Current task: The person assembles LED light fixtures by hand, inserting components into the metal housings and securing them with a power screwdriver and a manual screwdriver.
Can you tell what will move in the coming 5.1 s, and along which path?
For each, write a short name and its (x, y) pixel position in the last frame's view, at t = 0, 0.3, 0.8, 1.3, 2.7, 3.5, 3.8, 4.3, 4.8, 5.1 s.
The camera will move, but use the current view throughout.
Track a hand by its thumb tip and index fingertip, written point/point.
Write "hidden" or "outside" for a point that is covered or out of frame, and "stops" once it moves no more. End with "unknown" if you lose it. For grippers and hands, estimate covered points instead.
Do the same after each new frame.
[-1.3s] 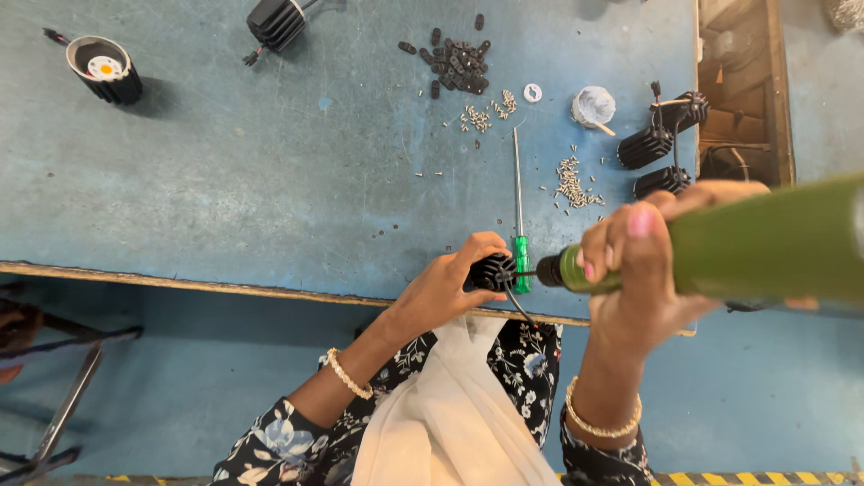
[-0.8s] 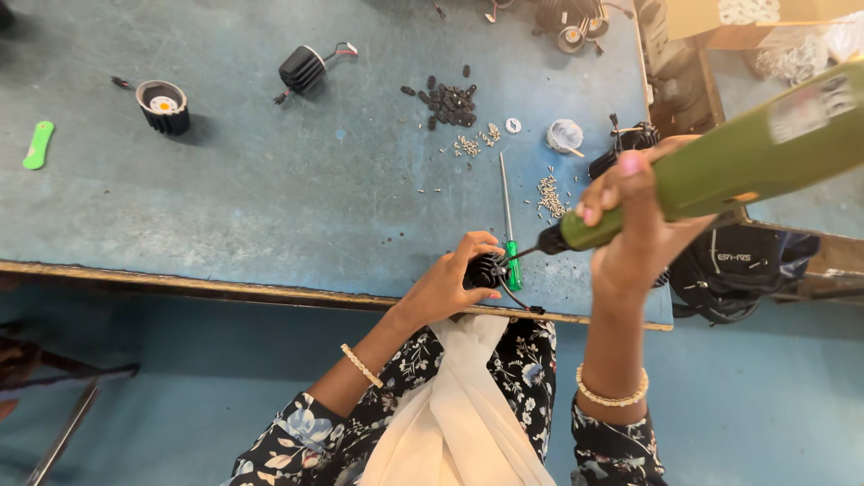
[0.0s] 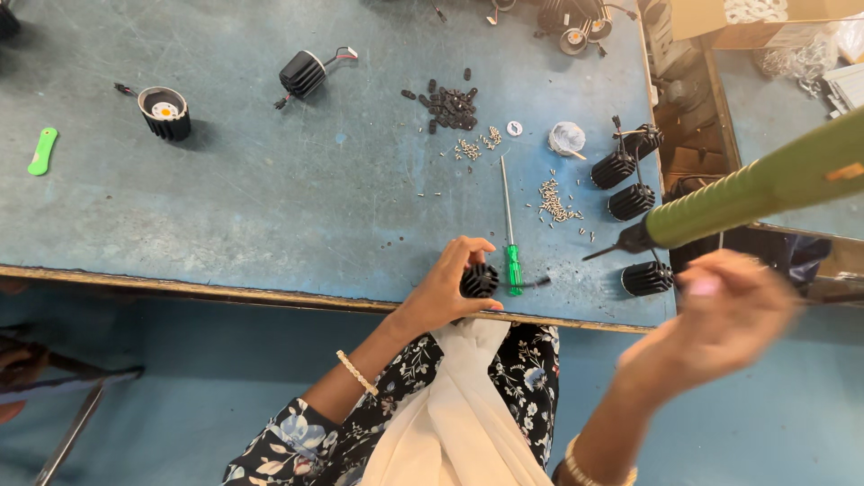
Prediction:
green power screwdriver: (763, 189) (763, 189) (763, 189) (763, 189) (763, 189) (763, 189) (823, 144) (773, 226) (754, 222) (742, 204)
left hand: (502, 307)/(490, 249) (490, 309)/(498, 250) (492, 304)/(487, 259) (488, 282)/(485, 250) (460, 159)/(456, 151) (457, 199)/(459, 194) (479, 284)/(479, 285) (506, 303)/(494, 293) (514, 296)/(498, 279) (490, 285)/(499, 280)
right hand: (688, 270)/(716, 269) (510, 304)/(514, 288) (507, 287)/(502, 275) (506, 288)/(506, 276) (514, 281)/(516, 273) (671, 249)/(710, 216) (848, 167)/(775, 120) (849, 312)/(707, 216) (820, 286)/(701, 212) (767, 262)/(672, 206)

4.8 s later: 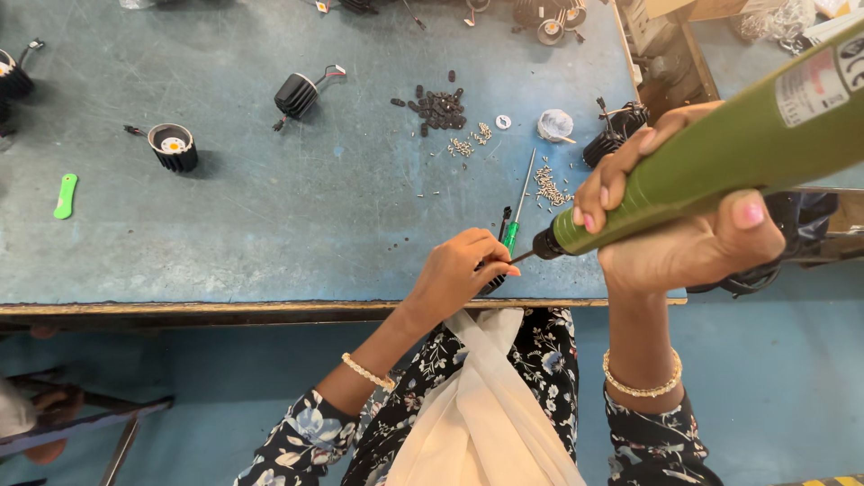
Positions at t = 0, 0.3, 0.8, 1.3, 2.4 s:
green power screwdriver: (709, 159) (699, 147) (662, 148) (619, 139) (725, 122)
black finned LED housing with wire: (489, 277) (488, 275) (489, 276) (488, 274) (481, 258)
left hand: (517, 272)/(500, 259) (494, 266)/(501, 260) (478, 284)/(499, 264) (499, 293)/(483, 251) (492, 278)/(472, 237)
right hand: (758, 196)/(662, 157) (717, 187)/(639, 158) (674, 183)/(610, 158) (626, 165)/(579, 150) (762, 159)/(678, 126)

